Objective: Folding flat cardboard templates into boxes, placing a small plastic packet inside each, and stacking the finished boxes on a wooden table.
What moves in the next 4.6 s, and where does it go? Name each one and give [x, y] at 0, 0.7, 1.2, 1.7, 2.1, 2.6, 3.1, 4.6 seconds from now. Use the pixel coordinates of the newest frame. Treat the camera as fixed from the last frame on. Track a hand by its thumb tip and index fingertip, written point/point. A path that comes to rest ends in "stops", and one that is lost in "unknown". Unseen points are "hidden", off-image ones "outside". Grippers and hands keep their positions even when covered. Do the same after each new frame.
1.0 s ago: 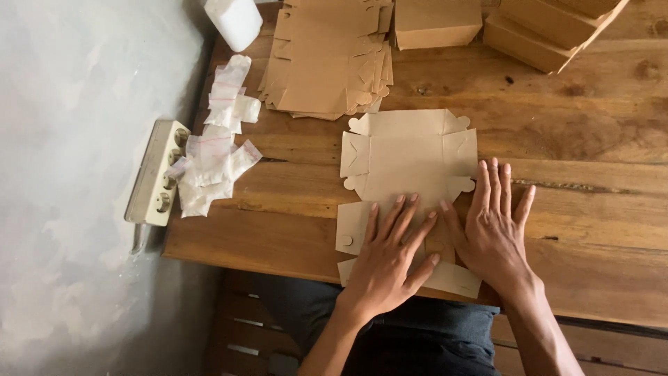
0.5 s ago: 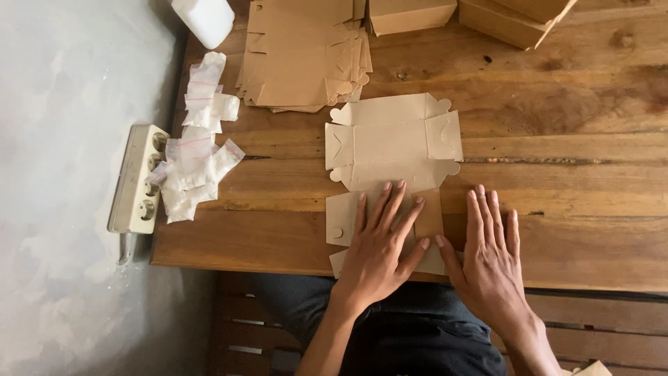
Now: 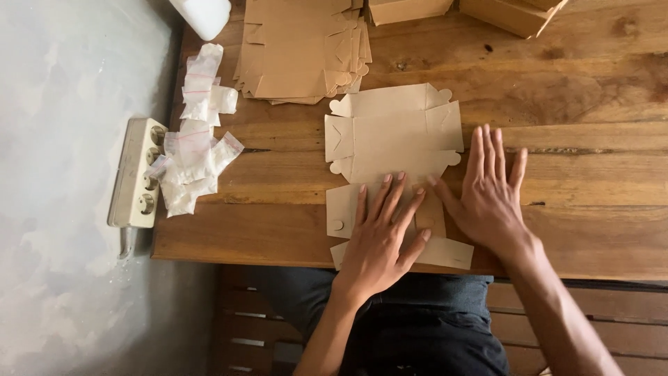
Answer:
left hand: [430, 234]/[423, 189] [429, 233]/[424, 190] [429, 232]/[425, 188] [432, 233]/[427, 189] [430, 233]/[425, 191] [351, 241]/[309, 202] [357, 244]/[327, 197] [355, 188]/[305, 155]
right hand: [432, 177]/[481, 128] [434, 203]/[484, 153] [440, 218]/[485, 169] [436, 167]/[483, 118] [440, 212]/[483, 161] [425, 226]/[451, 174] [395, 228]/[401, 184] [380, 247]/[368, 209]

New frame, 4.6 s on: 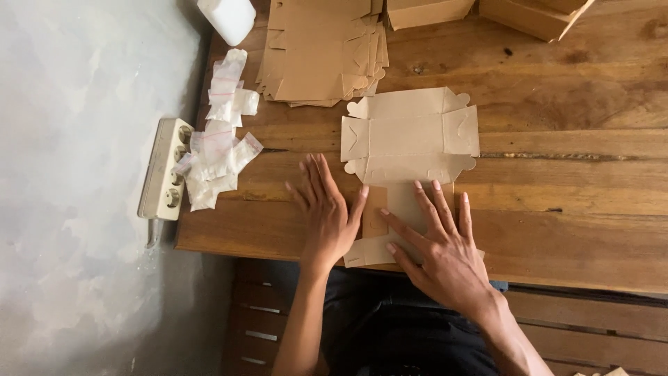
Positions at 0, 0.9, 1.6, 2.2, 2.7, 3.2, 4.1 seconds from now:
left hand: [368, 190]/[320, 156] [369, 217]/[318, 187] [366, 207]/[322, 170] [368, 230]/[325, 195] [368, 183]/[316, 155] [369, 230]/[322, 190] [364, 184]/[314, 155]

